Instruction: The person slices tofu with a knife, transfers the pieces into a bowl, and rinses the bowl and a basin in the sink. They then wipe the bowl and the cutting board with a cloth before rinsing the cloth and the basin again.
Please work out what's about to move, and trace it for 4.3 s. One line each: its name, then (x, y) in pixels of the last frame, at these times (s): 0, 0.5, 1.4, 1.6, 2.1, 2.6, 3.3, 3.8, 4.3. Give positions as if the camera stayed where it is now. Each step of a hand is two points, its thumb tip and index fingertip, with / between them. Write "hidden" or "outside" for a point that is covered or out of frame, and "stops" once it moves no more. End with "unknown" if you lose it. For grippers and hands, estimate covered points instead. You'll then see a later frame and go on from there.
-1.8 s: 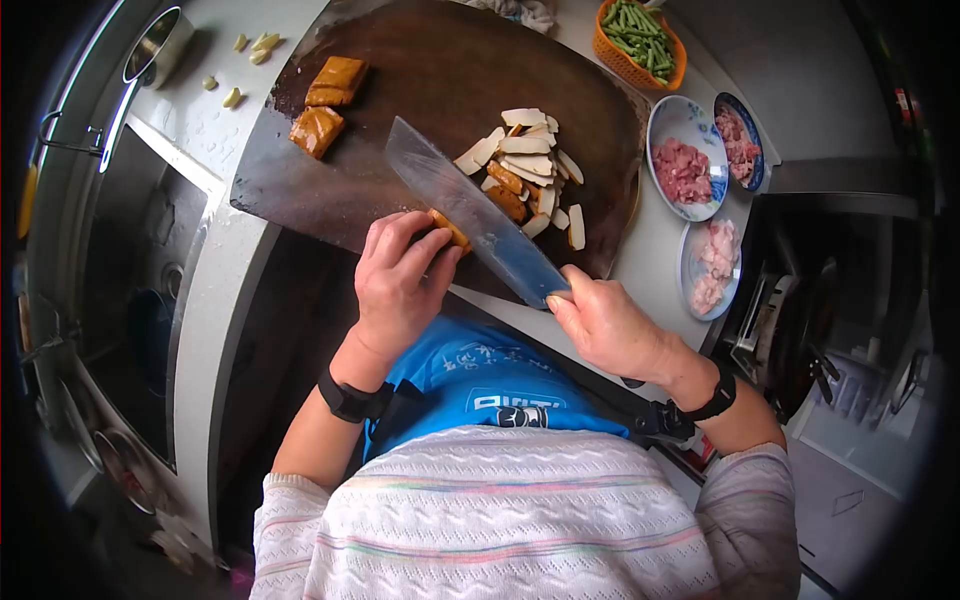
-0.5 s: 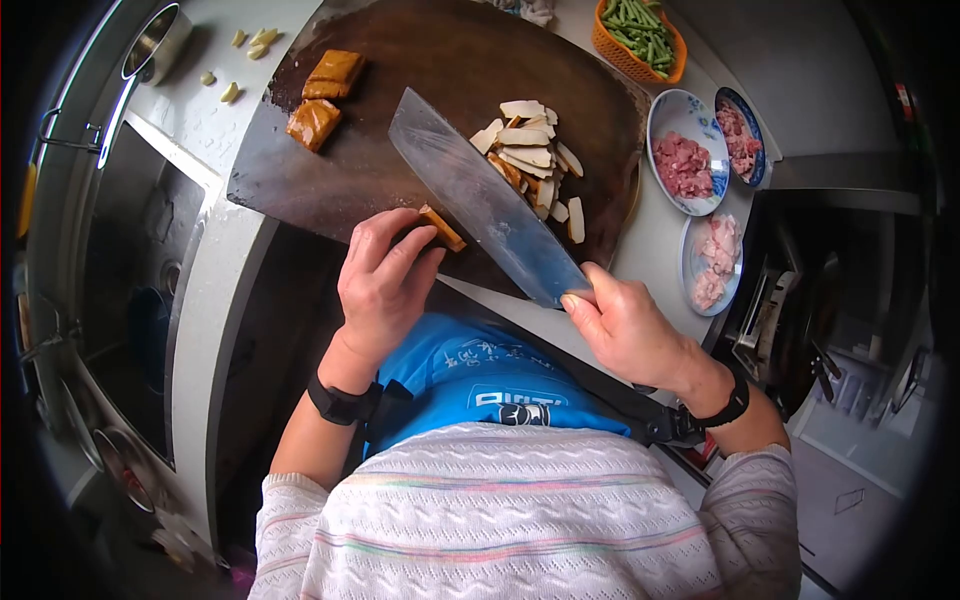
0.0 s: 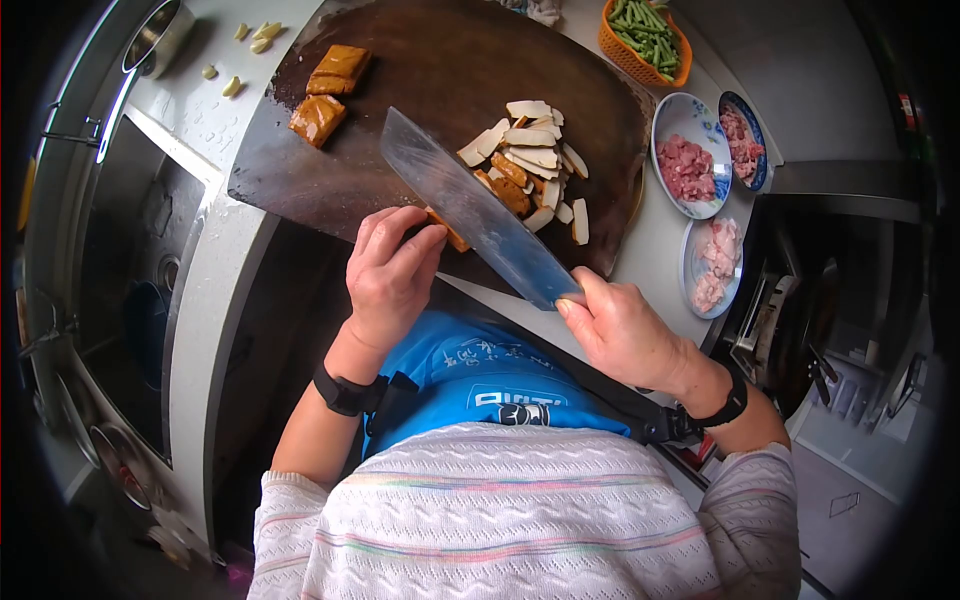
steel cleaver: (483, 213) (475, 220) (587, 181) (596, 200) (619, 227) (480, 212) (477, 184) (483, 195) (489, 194)
brown tofu block: (447, 229) (448, 231) (534, 208) hidden hidden hidden hidden hidden hidden
brown tofu block: (317, 118) (317, 118) (317, 118) (317, 118) (317, 118) (316, 114) (422, 187) (429, 187) hidden
pile of tofu slices: (526, 162) (526, 162) (583, 182) (595, 176) (555, 153) (537, 147) stops
left hand: (435, 241)/(441, 226) (436, 239)/(442, 226) (516, 227)/(535, 214) (608, 232)/(628, 215) (530, 161)/(547, 145) (321, 140)/(305, 94) (423, 219)/(421, 184) (429, 216)/(433, 194) unknown
right hand: (563, 306)/(576, 300) (552, 307)/(567, 303) (661, 257)/(675, 234) (649, 259)/(665, 235) (703, 292)/(713, 280) (556, 315)/(559, 300) (545, 295)/(554, 283) (551, 303)/(564, 296) (560, 304)/(578, 298)

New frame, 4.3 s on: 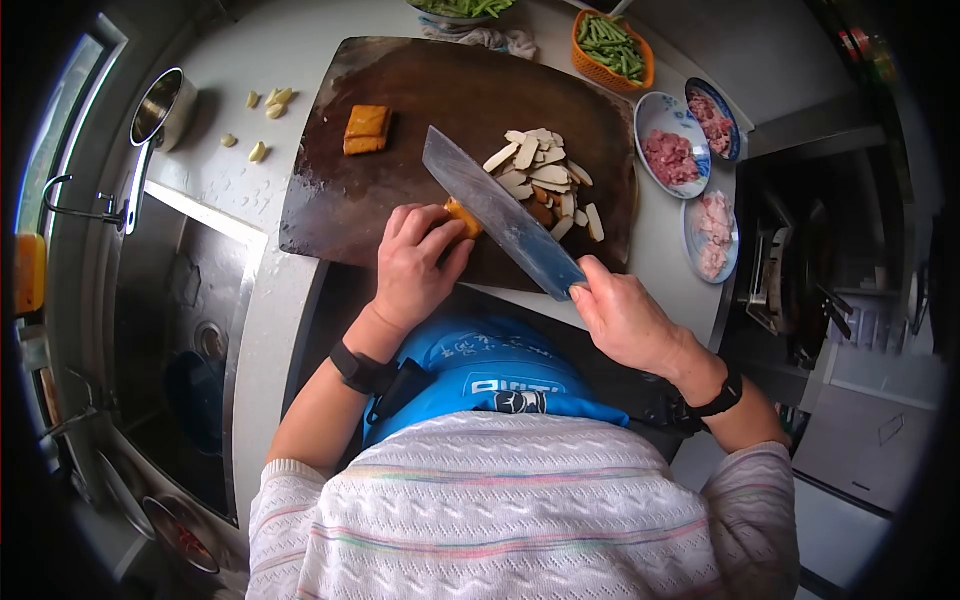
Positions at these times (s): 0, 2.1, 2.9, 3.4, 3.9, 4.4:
steel cleaver: (504, 216) (492, 217) (492, 214) (491, 211) (491, 222) (569, 177)
right hand: (577, 292)/(589, 285) (561, 286)/(575, 281) (557, 284)/(571, 283) (560, 285)/(576, 284) (555, 294)/(571, 293) (648, 245)/(654, 225)

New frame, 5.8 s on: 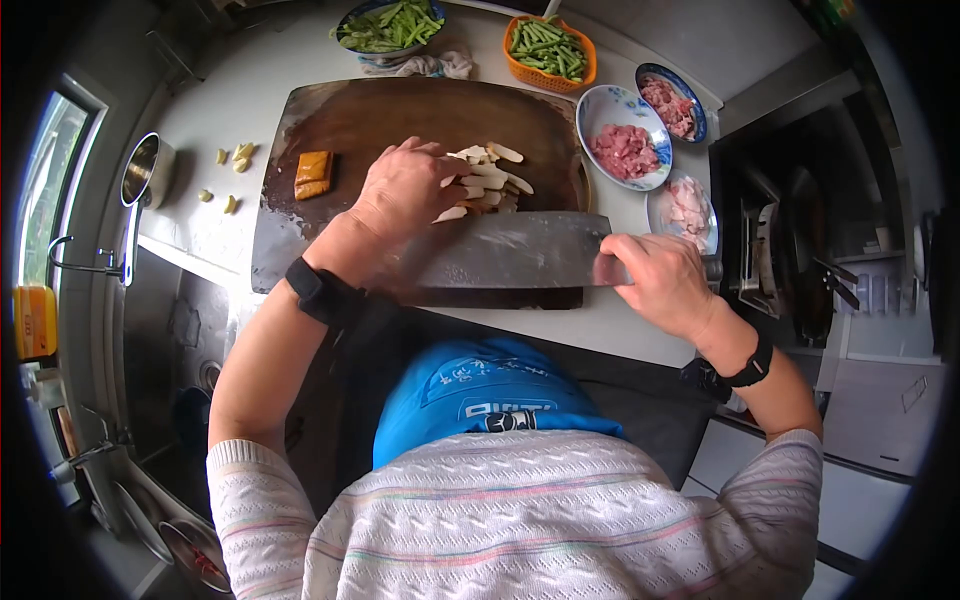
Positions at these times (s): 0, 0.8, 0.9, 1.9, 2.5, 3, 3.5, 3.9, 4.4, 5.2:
steel cleaver: (518, 252) (449, 235) (450, 237) (446, 232) (436, 225) (434, 218) (439, 229) (432, 215) (426, 229) (425, 227)
brown tofu block: (314, 174) (321, 192) (382, 239) (405, 242) stops
left hand: (457, 190)/(460, 171) (328, 214)/(317, 174) (373, 263)/(368, 217) (405, 267)/(397, 236) (409, 266)/(400, 235) (411, 266)/(403, 234) (415, 264)/(406, 234) (411, 271)/(395, 238) stops
right hand: (617, 278)/(616, 253) (520, 298)/(527, 289) (520, 300)/(528, 289) (521, 296)/(533, 288) (515, 288)/(529, 279) (508, 282)/(522, 276) (511, 290)/(526, 286) (508, 280)/(524, 275) (498, 288)/(513, 283) (495, 287)/(510, 282)

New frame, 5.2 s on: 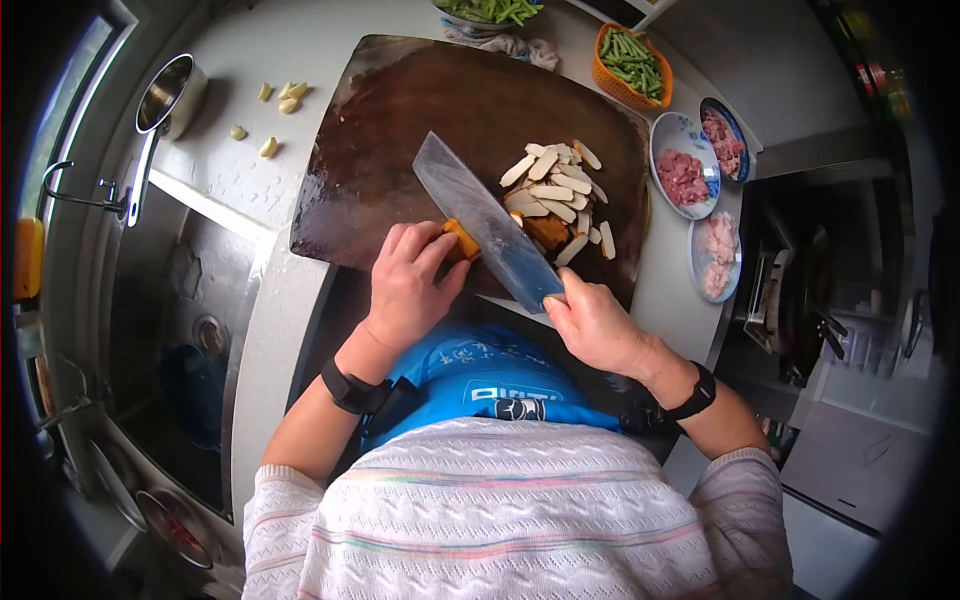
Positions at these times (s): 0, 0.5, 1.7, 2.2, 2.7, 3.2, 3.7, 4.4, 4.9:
steel cleaver: (486, 225) (492, 233) (480, 234) (472, 229) (477, 239) (472, 235) (464, 241) (616, 210) (639, 213)
pile of tofu slices: (557, 192) (557, 192) (557, 192) (557, 192) (557, 192) (557, 192) (557, 192) (576, 194) (587, 198)
left hand: (457, 263)/(456, 237) (455, 264)/(453, 236) (454, 262)/(451, 244) (447, 270)/(441, 249) (446, 266)/(443, 248) (440, 267)/(437, 249) (442, 264)/(441, 249) (491, 235)/(504, 226) (633, 220)/(645, 206)
right hand: (549, 302)/(562, 299) (555, 306)/(571, 303) (543, 305)/(558, 302) (543, 307)/(556, 302) (549, 313)/(562, 308) (546, 312)/(559, 307) (535, 308)/(550, 302) (668, 275)/(676, 258) (675, 258)/(688, 241)

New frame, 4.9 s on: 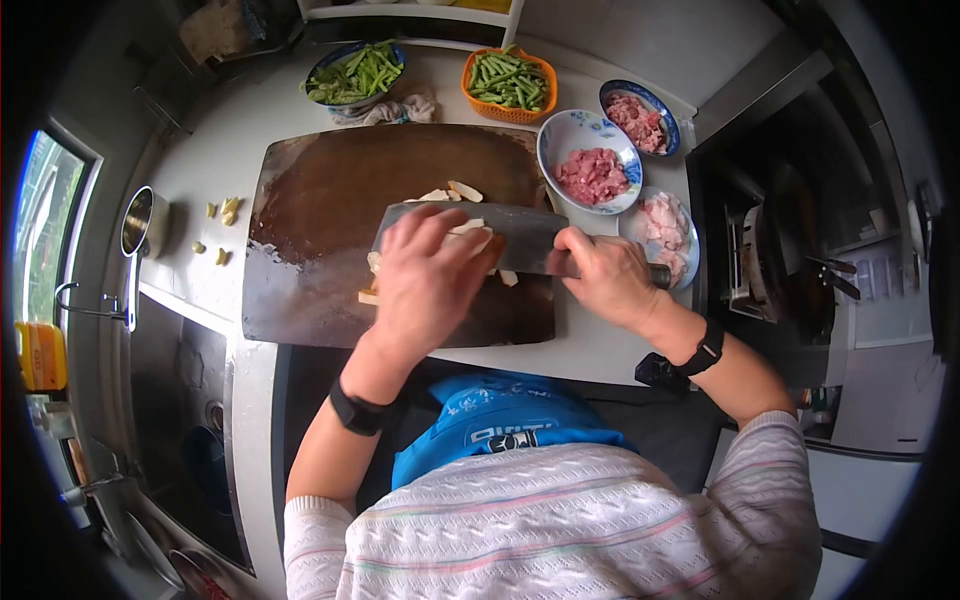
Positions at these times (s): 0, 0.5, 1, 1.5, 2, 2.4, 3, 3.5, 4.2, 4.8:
steel cleaver: (502, 240) (537, 250) (544, 185) (499, 183) (503, 172) (485, 183) (511, 211) stops
pile of tofu slices: (450, 243) (444, 224) (410, 240) stops
left hand: (469, 254)/(474, 237) (441, 229)/(445, 214) (378, 296)/(377, 281) (319, 382)/(315, 373) (289, 449)/(282, 444) (278, 497)/(272, 493) outside outside outside outside
right hand: (566, 271)/(567, 250) (626, 280)/(630, 266) (580, 228)/(579, 228) (523, 229)/(536, 233) (518, 226)/(531, 218) (519, 257)/(523, 235) (359, 456)/(349, 448) (258, 528)/(251, 522) (204, 548)/(199, 544) (207, 553)/(204, 551)

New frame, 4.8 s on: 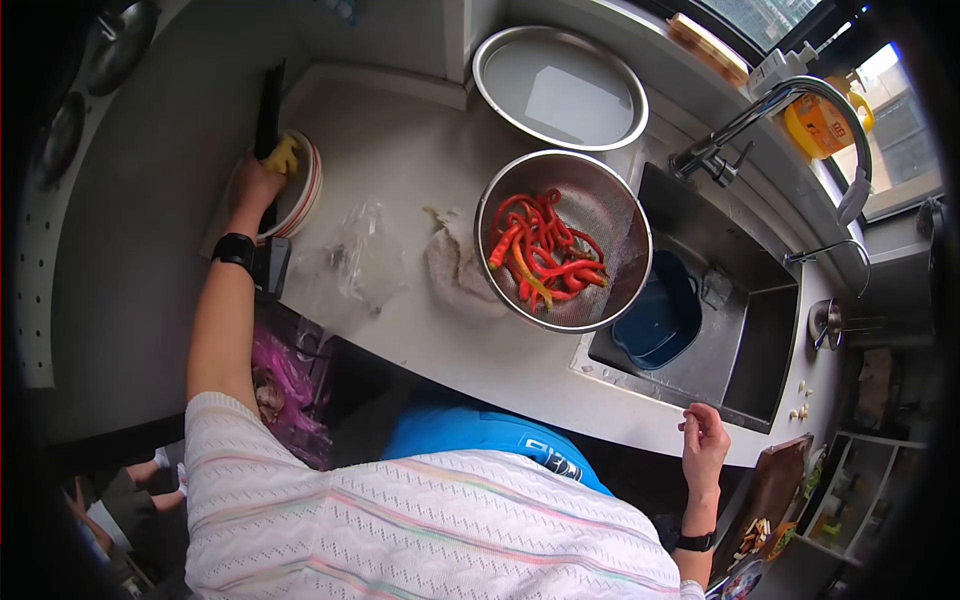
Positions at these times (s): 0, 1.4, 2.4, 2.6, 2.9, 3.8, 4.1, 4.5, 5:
piece of ginger: (281, 156) (379, 243) (379, 243) (379, 243) (379, 243) (379, 243) (379, 243) hidden hidden
bunch of black chopsticks: (270, 135) (373, 192) stops
white bowl: (282, 184) (282, 184) (239, 153) (327, 101) (649, 245) (637, 293) (649, 301) (658, 288) (685, 273)
left hand: (275, 177)/(262, 159) (328, 232)/(309, 207) (207, 181)/(212, 178) (275, 148)/(283, 134) (648, 256)/(637, 267) (658, 275)/(659, 261) (676, 282)/(680, 267) (660, 278)/(662, 252) (690, 291)/(685, 259)
right hand: (692, 417)/(692, 409) (688, 416)/(687, 409) (694, 467)/(695, 460) (700, 501)/(702, 494) (701, 533)/(703, 527) (774, 415)/(775, 409) (778, 345)/(775, 339) (759, 188)/(748, 169) (757, 191)/(750, 165)

